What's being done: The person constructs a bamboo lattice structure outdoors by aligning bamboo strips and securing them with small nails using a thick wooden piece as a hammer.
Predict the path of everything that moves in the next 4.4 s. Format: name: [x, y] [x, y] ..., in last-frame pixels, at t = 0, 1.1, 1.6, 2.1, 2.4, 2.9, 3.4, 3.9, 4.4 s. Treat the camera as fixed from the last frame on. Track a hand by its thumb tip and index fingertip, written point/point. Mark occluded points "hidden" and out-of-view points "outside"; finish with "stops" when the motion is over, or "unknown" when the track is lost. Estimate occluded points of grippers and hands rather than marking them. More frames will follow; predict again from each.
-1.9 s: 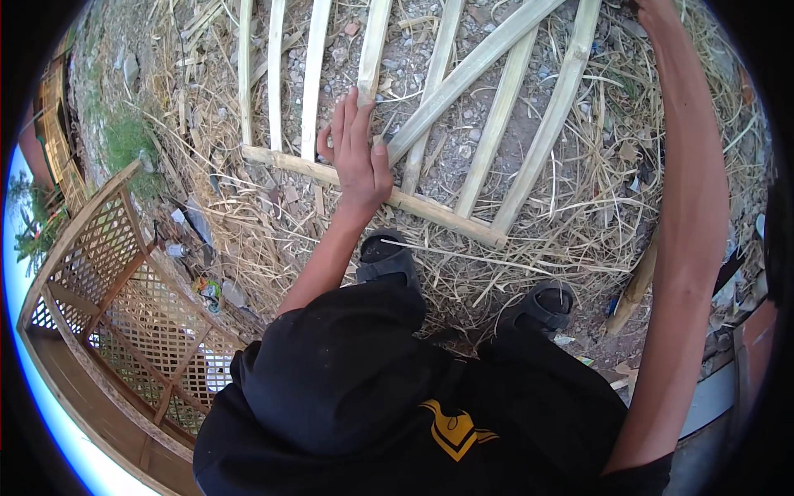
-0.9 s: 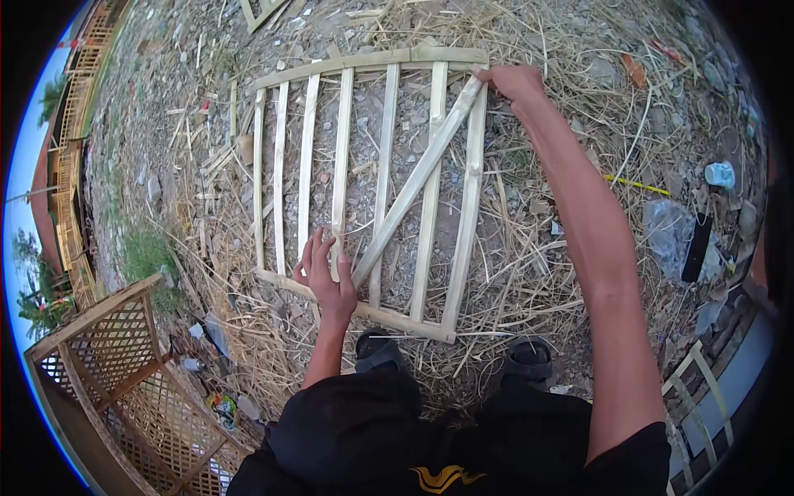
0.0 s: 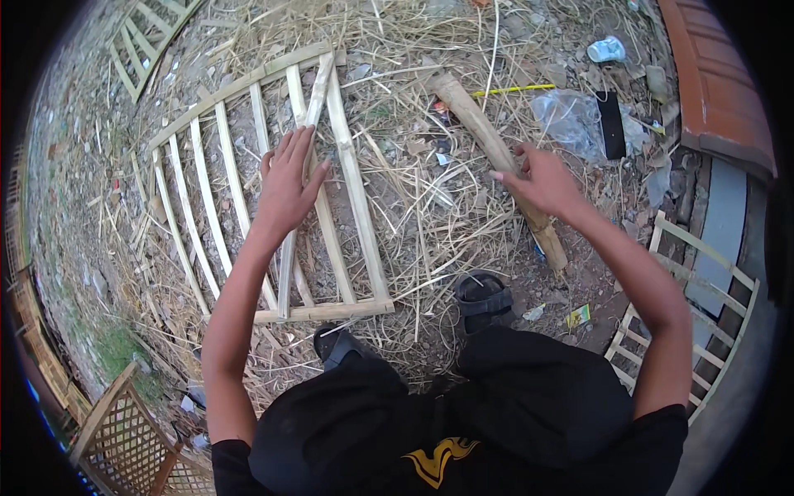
thick wooden stick: [502, 161] [590, 258] [536, 247] [536, 247] [536, 247] [536, 247] [536, 247] [536, 247] [536, 236]
small nail: hidden hidden hidden hidden hidden [453, 125] [421, 157] [330, 52] [330, 53]
left hand: [327, 164]/[312, 127] [387, 236]/[386, 227] [374, 237]/[379, 225] [380, 223]/[382, 210] [386, 219]/[388, 208] [432, 192]/[429, 168] [425, 170]/[424, 154] [330, 54]/[323, 55] [331, 56]/[325, 56]
right hand: [501, 171]/[520, 159] [571, 256]/[586, 257] [561, 191]/[567, 192] [583, 121]/[585, 119] [583, 122]/[585, 121] [468, 131]/[463, 122] [433, 162]/[430, 150] [540, 232]/[545, 222] [531, 258]/[547, 241]

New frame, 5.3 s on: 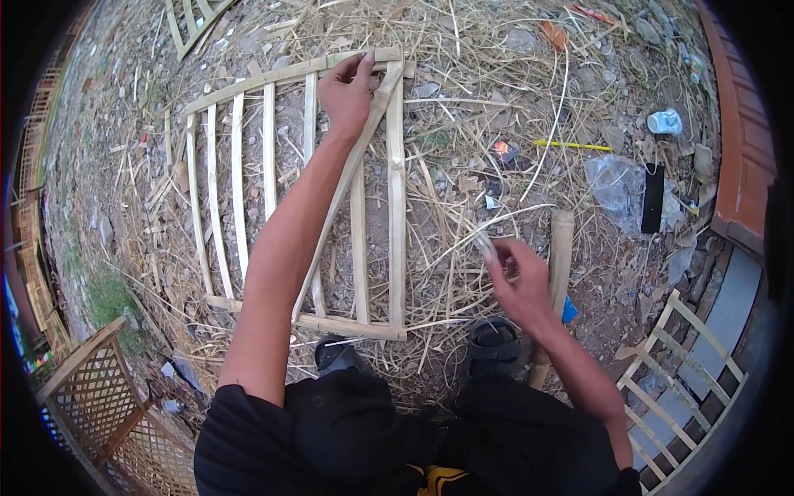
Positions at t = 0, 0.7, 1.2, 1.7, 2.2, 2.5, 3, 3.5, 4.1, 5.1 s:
bamboo lattice panel with diagonal brace: [295, 192] [300, 212] [211, 221] [241, 184] [268, 154] [248, 185] [248, 185] [248, 185] [248, 185] [257, 183]
small nail: [368, 53] hidden hidden hidden [158, 273] [264, 233] [295, 234] [292, 235] [291, 242] [280, 245]
left hand: [368, 60]/[365, 61] [171, 91]/[177, 83] [32, 206]/[38, 195] unknown
right hand: [484, 256]/[491, 245] [392, 46]/[407, 49] unknown

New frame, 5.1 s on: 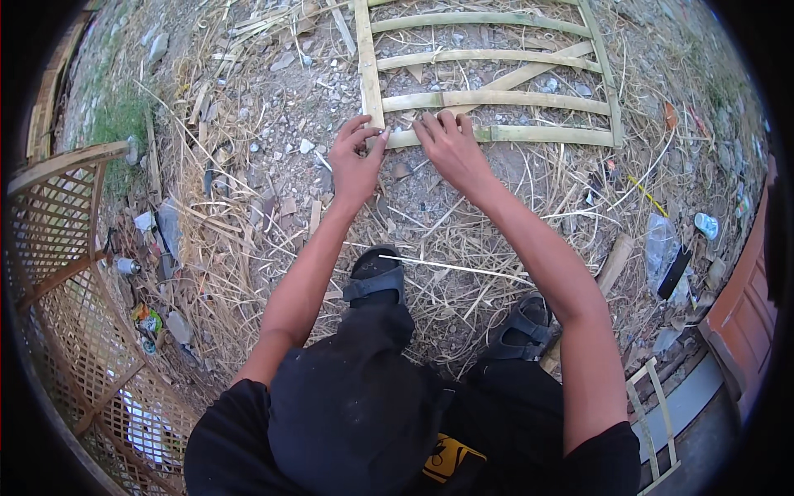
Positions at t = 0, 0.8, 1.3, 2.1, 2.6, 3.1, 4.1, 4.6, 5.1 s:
bamboo lattice panel with diagonal brace: [486, 52] [484, 72] [493, 73] [492, 72] [500, 85] [502, 99] [500, 113] [497, 120] [496, 120]
thick wooden stick: [610, 270] [610, 270] [610, 270] [610, 270] [610, 270] [610, 270] [610, 270] [601, 284] [613, 235]
small nail: [385, 131] [389, 163] [394, 168] [401, 156] [402, 158] [400, 156] [381, 156] [390, 158] [393, 158]
left hand: [386, 137]/[381, 131] [388, 166]/[383, 163] [394, 174]/[390, 168] [398, 166]/[397, 159] [396, 165]/[394, 160] [394, 162]/[392, 158] [383, 159]/[383, 152] [392, 163]/[392, 156] [393, 163]/[392, 157]
right hand: [432, 142]/[423, 123] [437, 169]/[419, 146] [438, 171]/[421, 147] [434, 174]/[420, 148] [432, 172]/[420, 147] [433, 174]/[420, 148] [596, 310]/[606, 313] [567, 335]/[575, 335] [577, 320]/[591, 309]

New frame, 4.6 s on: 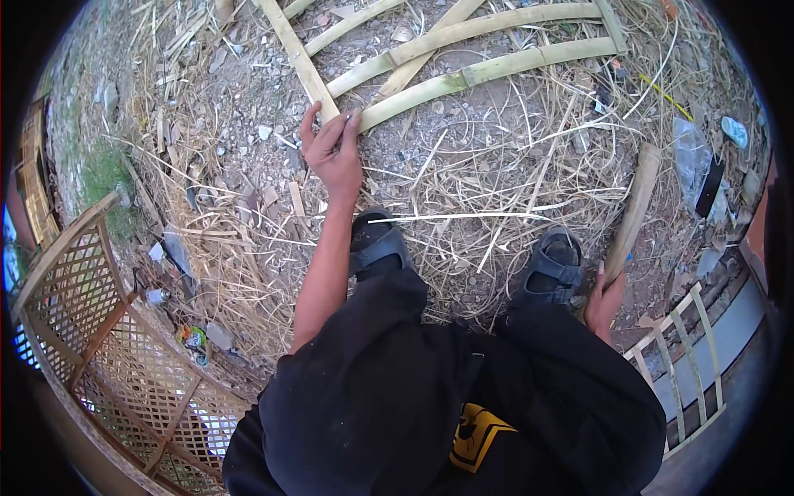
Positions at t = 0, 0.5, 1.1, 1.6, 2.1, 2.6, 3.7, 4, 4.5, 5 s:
bamboo lattice panel with diagonal brace: [434, 35] [439, 33] [461, 22] [443, 15] [433, 19] [443, 12] [438, 20] [442, 22] stops
thick wooden stick: [630, 223] [637, 183] [438, 144] [381, 173] [353, 167] [385, 169] [432, 141] [427, 143] [438, 147] [384, 169]
small nail: [354, 114] [357, 112] [360, 111] [364, 111] [368, 111] [372, 111] [367, 107] [367, 109] [372, 112] [373, 111]
left hand: [358, 118]/[356, 110] [359, 117]/[356, 112] [364, 115]/[361, 109] [366, 125]/[363, 116] [370, 124]/[366, 117] [370, 121]/[366, 114] [367, 116]/[363, 104] [369, 115]/[365, 105] [373, 119]/[371, 112] [372, 122]/[371, 122]
right hand: [602, 268]/[611, 266] [609, 257]/[624, 241] [523, 239]/[536, 204] [483, 227]/[503, 190] [487, 230]/[507, 198] [491, 223]/[508, 196] [512, 198]/[521, 187] [504, 209]/[518, 192] [497, 211]/[512, 194] [489, 225]/[506, 195]

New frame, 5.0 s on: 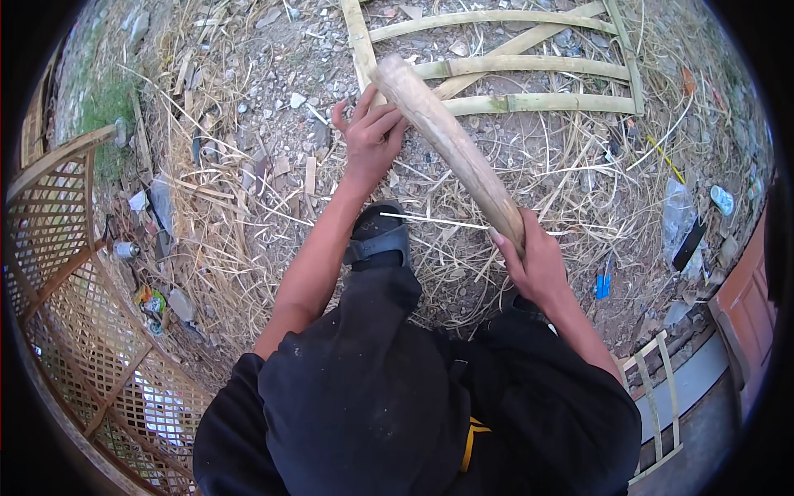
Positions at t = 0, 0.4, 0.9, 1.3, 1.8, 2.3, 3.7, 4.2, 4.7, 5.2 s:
thick wooden stick: [457, 151] [442, 147] [482, 133] [450, 152] [463, 152] [460, 154] [453, 148] [457, 152] [457, 139] [469, 154]
left hand: [403, 120]/[403, 120] [399, 125]/[402, 122] [417, 129]/[413, 111] [406, 131]/[397, 110] [414, 132]/[395, 116] [411, 132]/[390, 144] [402, 125]/[403, 122] [405, 125]/[406, 119] [406, 122]/[406, 121] [413, 117]/[414, 116]

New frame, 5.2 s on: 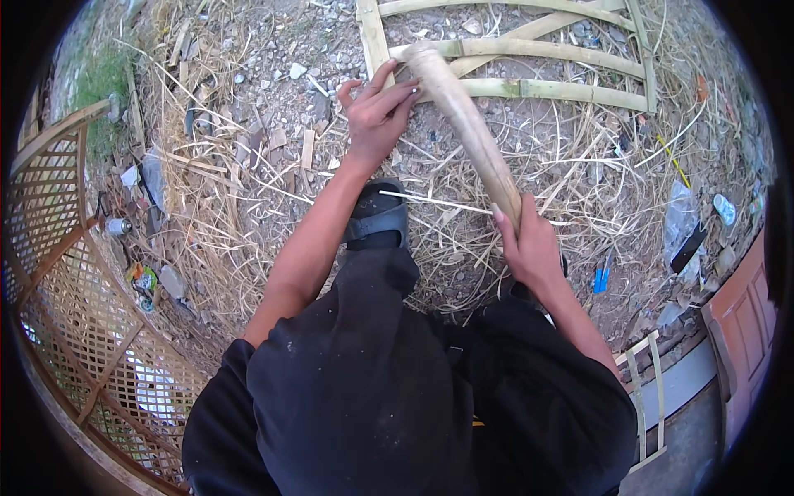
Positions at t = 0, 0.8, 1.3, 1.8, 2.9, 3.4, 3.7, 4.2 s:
thick wooden stick: [471, 134] [441, 122] [458, 142] [498, 117] [448, 129] [524, 143] [454, 122] [489, 134]
left hand: [414, 93]/[416, 92] [401, 100]/[401, 95] [405, 101]/[406, 97] [406, 95]/[408, 89] [409, 99]/[408, 97] [408, 109]/[407, 86] [413, 112]/[405, 84] [411, 111]/[400, 82]
right hand: [498, 213]/[516, 205] [485, 225]/[505, 203] [488, 228]/[507, 209] [499, 216]/[519, 189] [481, 216]/[502, 202] [520, 199]/[525, 199] [484, 216]/[505, 202] [504, 229]/[520, 218]

